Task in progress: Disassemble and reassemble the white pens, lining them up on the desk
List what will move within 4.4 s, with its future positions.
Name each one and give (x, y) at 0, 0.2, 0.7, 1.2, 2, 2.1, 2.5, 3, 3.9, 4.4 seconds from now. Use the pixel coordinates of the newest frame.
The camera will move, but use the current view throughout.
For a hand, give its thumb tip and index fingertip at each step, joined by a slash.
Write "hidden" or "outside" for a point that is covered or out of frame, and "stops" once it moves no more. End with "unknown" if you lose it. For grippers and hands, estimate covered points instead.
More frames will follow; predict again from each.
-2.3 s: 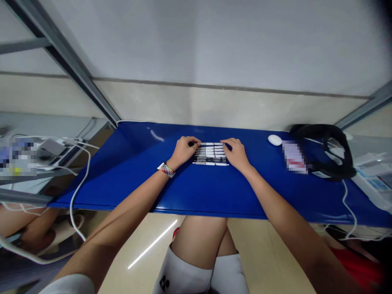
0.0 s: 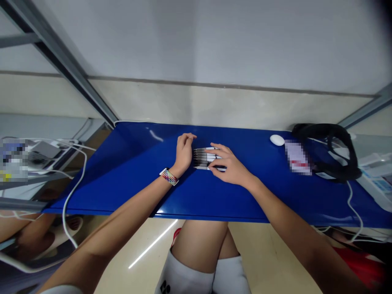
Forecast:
white pen: (209, 168) (209, 171) (210, 165) (218, 149) (214, 143) (213, 143) (214, 141) stops
left hand: (190, 136)/(196, 139) (190, 136)/(196, 140) (195, 136)/(199, 142) (210, 147)/(210, 147) (203, 141)/(200, 147) (201, 138)/(196, 148) (203, 139)/(201, 139) stops
right hand: (211, 168)/(209, 172) (208, 174)/(209, 173) (212, 167)/(212, 167) (220, 150)/(221, 148) (225, 144)/(225, 142) (224, 145)/(224, 143) (229, 141)/(227, 141) (228, 142)/(228, 140) stops

